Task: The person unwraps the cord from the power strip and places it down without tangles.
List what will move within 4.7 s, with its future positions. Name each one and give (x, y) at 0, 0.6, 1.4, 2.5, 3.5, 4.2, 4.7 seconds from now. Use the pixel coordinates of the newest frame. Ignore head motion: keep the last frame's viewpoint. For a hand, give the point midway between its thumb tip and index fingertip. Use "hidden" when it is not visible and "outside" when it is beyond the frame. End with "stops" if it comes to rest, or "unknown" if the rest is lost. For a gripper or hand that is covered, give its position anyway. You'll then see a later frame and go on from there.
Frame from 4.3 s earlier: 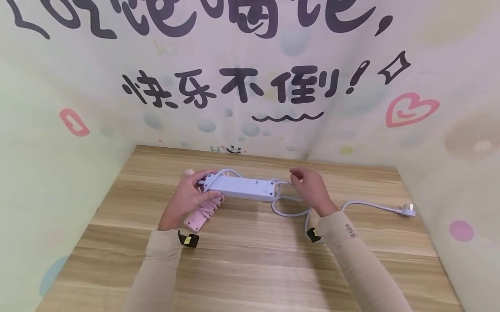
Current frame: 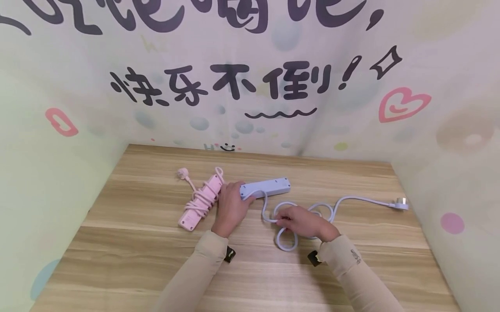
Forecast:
light blue power strip with cord: (265, 188) (264, 191) (253, 188) stops
pink power strip with cord: (202, 202) (202, 202) (202, 202) (189, 199) (174, 194) (203, 182) (231, 177)
left hand: (249, 190) (249, 191) (187, 197) (188, 217) (176, 199) (196, 179) (220, 175)
right hand: (276, 224) (276, 219) (251, 190) (219, 178) (224, 176) (258, 170) (275, 168)

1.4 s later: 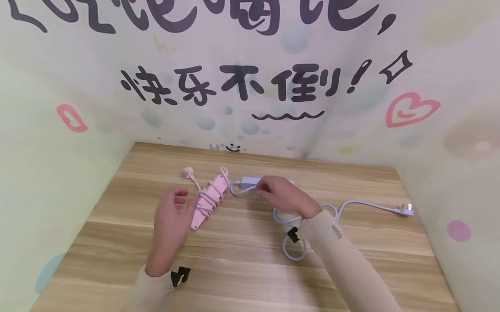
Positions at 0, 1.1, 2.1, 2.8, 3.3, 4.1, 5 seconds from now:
pink power strip with cord: (209, 201) (200, 197) (188, 191) (221, 180) (248, 176) (249, 167) (237, 167)
left hand: (193, 196) (192, 216) (182, 197) (202, 178) (226, 175) (225, 167) (217, 168)
right hand: (256, 191) (225, 178) (230, 176) (264, 171) (282, 170) (280, 180) (261, 202)

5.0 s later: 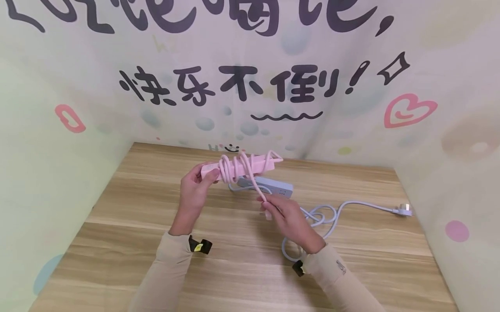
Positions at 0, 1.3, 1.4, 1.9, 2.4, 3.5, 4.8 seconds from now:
pink power strip with cord: (238, 168) (240, 178) (241, 179) (242, 181) (240, 179) (236, 177) (231, 177)
right hand: (260, 203) (294, 158) (296, 157) (294, 164) (291, 176) (285, 206) (287, 206)

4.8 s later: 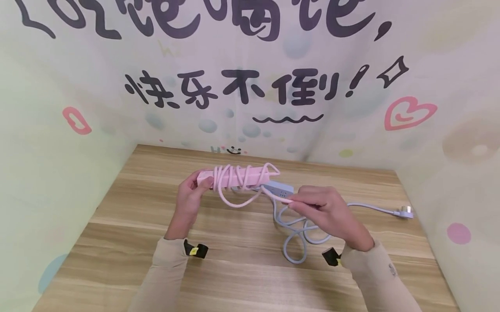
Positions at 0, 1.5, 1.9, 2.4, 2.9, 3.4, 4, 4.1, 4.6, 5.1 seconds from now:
right hand: (288, 206) (314, 162) (321, 177) (322, 185) (309, 184) (267, 190) (266, 193) (266, 193) (269, 202) (283, 192)

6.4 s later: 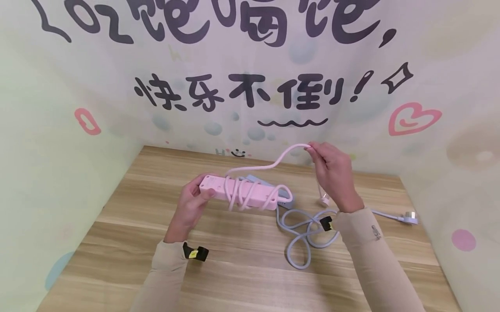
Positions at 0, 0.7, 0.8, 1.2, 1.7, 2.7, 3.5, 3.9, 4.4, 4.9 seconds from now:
pink power strip with cord: (238, 192) (234, 190) (233, 189) (232, 183) (233, 178) (231, 178) (231, 177) (231, 177) (235, 179) (238, 186)
left hand: (216, 183) (210, 180) (209, 179) (209, 177) (212, 175) (209, 175) (209, 175) (210, 176) (213, 177) (216, 180)
right hand: (306, 148) (293, 171) (290, 177) (281, 200) (278, 212) (259, 208) (257, 220) (269, 219) (276, 212) (291, 178)

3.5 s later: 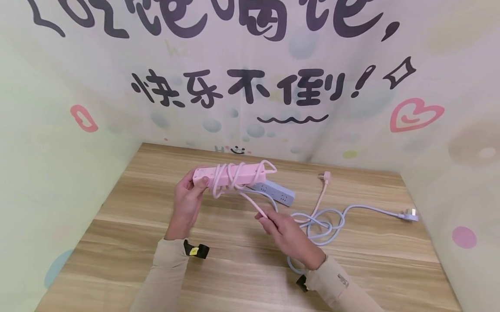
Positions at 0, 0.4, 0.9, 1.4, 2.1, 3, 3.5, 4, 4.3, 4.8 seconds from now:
pink power strip with cord: (230, 175) (230, 174) (234, 177) (237, 184) (238, 190) (236, 186) (232, 182) stops
left hand: (208, 173) (209, 174) (212, 175) (215, 178) (217, 181) (214, 178) stops
right hand: (257, 219) (268, 218) (276, 211) (291, 176) (301, 157) (286, 192) (282, 209) (284, 216) (290, 215) (310, 187)

